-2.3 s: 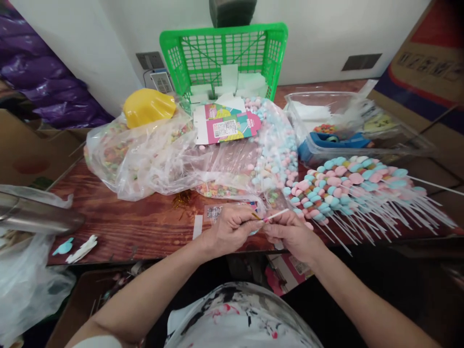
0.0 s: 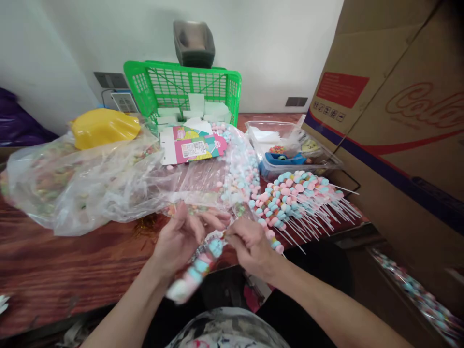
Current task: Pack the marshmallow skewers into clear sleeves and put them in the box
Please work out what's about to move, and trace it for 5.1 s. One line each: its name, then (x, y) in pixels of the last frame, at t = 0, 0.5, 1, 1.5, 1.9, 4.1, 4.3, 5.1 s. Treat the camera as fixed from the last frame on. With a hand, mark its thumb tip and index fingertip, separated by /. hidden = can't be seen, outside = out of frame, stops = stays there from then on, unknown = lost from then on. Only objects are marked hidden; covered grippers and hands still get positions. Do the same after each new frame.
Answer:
marshmallow skewer in clear sleeve: (199, 268) (179, 263) (221, 245) (210, 258) (184, 296) hidden hidden (141, 343)
left hand: (195, 205)/(205, 234) (183, 200)/(200, 197) (231, 243)/(230, 222) (219, 252)/(223, 229) (193, 268)/(202, 254) unknown
right hand: (231, 242)/(229, 252) (226, 250)/(219, 258) (231, 223)/(234, 231) (237, 236)/(231, 223) (208, 253)/(196, 254) unknown

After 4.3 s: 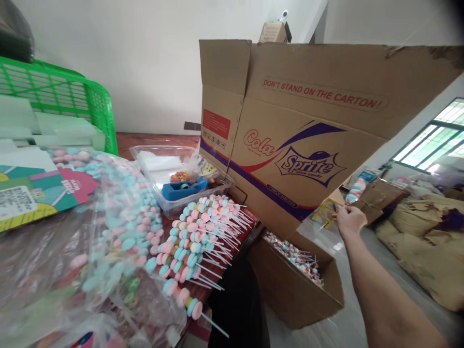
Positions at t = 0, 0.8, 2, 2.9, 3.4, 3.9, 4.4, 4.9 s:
pink and blue marshmallow skewer: hidden hidden hidden hidden (173, 315) (156, 326) (185, 298) outside

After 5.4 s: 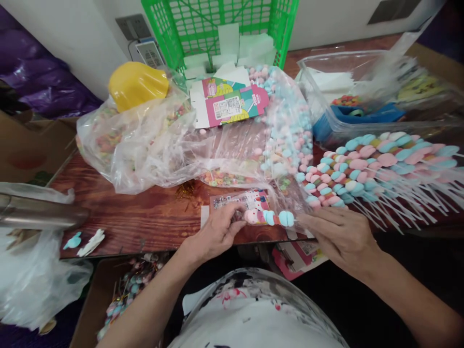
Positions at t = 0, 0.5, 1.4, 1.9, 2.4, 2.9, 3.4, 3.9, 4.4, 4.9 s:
pink and blue marshmallow skewer: (270, 217) (287, 243) (273, 249) (276, 243) (255, 228) (255, 256) (239, 267) (215, 250) (157, 256) (144, 252)
clear printed sleeve: (238, 215) (252, 238) (271, 250) (274, 244) (254, 229) (254, 257) (237, 270) (216, 249) (159, 257) (147, 255)
left hand: (244, 224)/(248, 212) (270, 256)/(261, 248) (299, 282)/(297, 253) (295, 257)/(295, 241) (260, 216)/(265, 220) (268, 234)/(270, 243) (264, 248)/(261, 259) (222, 247)/(222, 260) (160, 251)/(165, 262) (148, 232)/(157, 232)
right hand: (313, 224)/(295, 221) (347, 251)/(327, 249) (309, 243)/(295, 247) (299, 231)/(296, 245) (274, 221)/(274, 206) (270, 224)/(276, 231) (276, 243)/(254, 238) (229, 235)/(226, 240) (185, 223)/(187, 228) (180, 208)/(178, 213)

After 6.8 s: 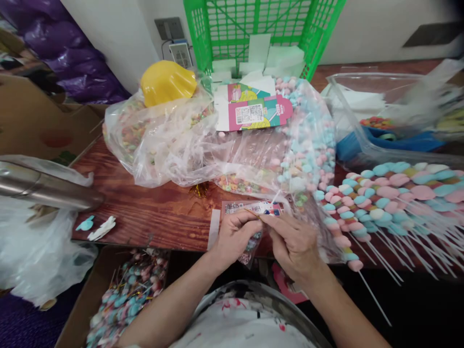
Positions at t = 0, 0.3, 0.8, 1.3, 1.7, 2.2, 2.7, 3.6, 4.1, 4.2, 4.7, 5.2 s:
pink and blue marshmallow skewer: (252, 243) (254, 243) (265, 247) (250, 293) (262, 243) (266, 290) hidden hidden hidden hidden hidden hidden
clear printed sleeve: (251, 246) (253, 246) (264, 248) (248, 293) (262, 243) (266, 297) hidden hidden hidden hidden hidden hidden
gold twist tie: (260, 217) (261, 218) (270, 227) (281, 310) (275, 288) (267, 258) hidden hidden hidden hidden hidden hidden
pink and blue marshmallow skewer: hidden hidden hidden hidden hidden hidden hidden (351, 214) (356, 211) (338, 217) (315, 246) (310, 241)
left hand: (263, 221)/(267, 221) (266, 224)/(268, 225) (279, 239)/(276, 246) (281, 310)/(285, 306) (280, 274)/(263, 261) (275, 233)/(292, 238) unknown
right hand: (272, 225)/(255, 216) (275, 230)/(262, 218) (273, 239)/(277, 245) (304, 318)/(286, 312) (286, 263)/(284, 269) (270, 251)/(281, 262) (273, 272)/(259, 269) (384, 254)/(382, 250) (402, 249)/(381, 238) (393, 261)/(370, 242) (360, 283)/(345, 259) (353, 277)/(338, 260)

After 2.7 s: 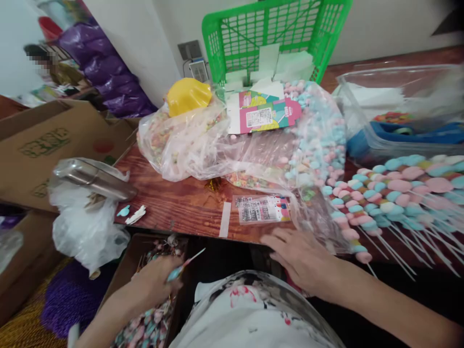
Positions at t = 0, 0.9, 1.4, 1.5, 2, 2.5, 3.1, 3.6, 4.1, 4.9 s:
pink and blue marshmallow skewer: hidden (361, 208) (365, 204) (344, 207) (317, 231) (314, 228) (335, 225) (336, 231) (319, 234) (306, 231)
clear printed sleeve: (262, 210) (262, 210) (262, 210) (262, 210) (262, 210) (262, 210) (264, 201) (265, 200) (263, 202) (259, 202)
right hand: (277, 252)/(264, 250) (395, 246)/(394, 244) (413, 240)/(392, 229) (399, 249)/(376, 230) (361, 266)/(345, 241) (355, 261)/(341, 245) (357, 265)/(350, 250) (367, 275)/(363, 258) (352, 271)/(345, 257) (338, 261)/(329, 251)

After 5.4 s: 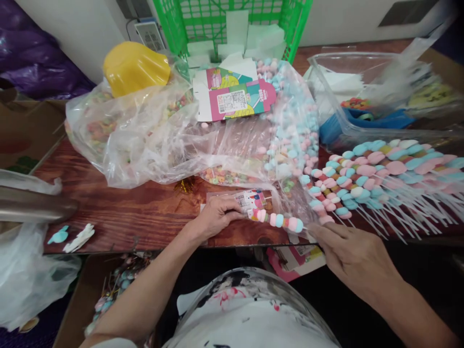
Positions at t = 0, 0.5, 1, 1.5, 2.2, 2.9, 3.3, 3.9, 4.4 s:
pink and blue marshmallow skewer: (277, 220) (277, 228) (277, 230) (288, 244) (296, 260) (296, 266) (293, 268) (283, 252) (256, 229)
clear printed sleeve: (236, 207) (245, 220) (255, 226) (277, 246) (298, 271) (298, 289) (304, 281) (315, 268) (260, 244)
left hand: (246, 215)/(245, 217) (248, 219)/(249, 221) (252, 224)/(263, 215) (289, 260)/(269, 241) (312, 310)/(285, 270) (303, 342)/(310, 279) (306, 315)/(316, 241) (308, 267)/(304, 247) (273, 210)/(274, 209)
right hand: (328, 239)/(305, 230) (325, 242)/(305, 236) (330, 251)/(311, 243) (348, 258)/(319, 248) (360, 271)/(332, 257) (357, 257)/(333, 249) (356, 272)/(331, 273) (319, 246)/(307, 252) (300, 216)/(295, 191)

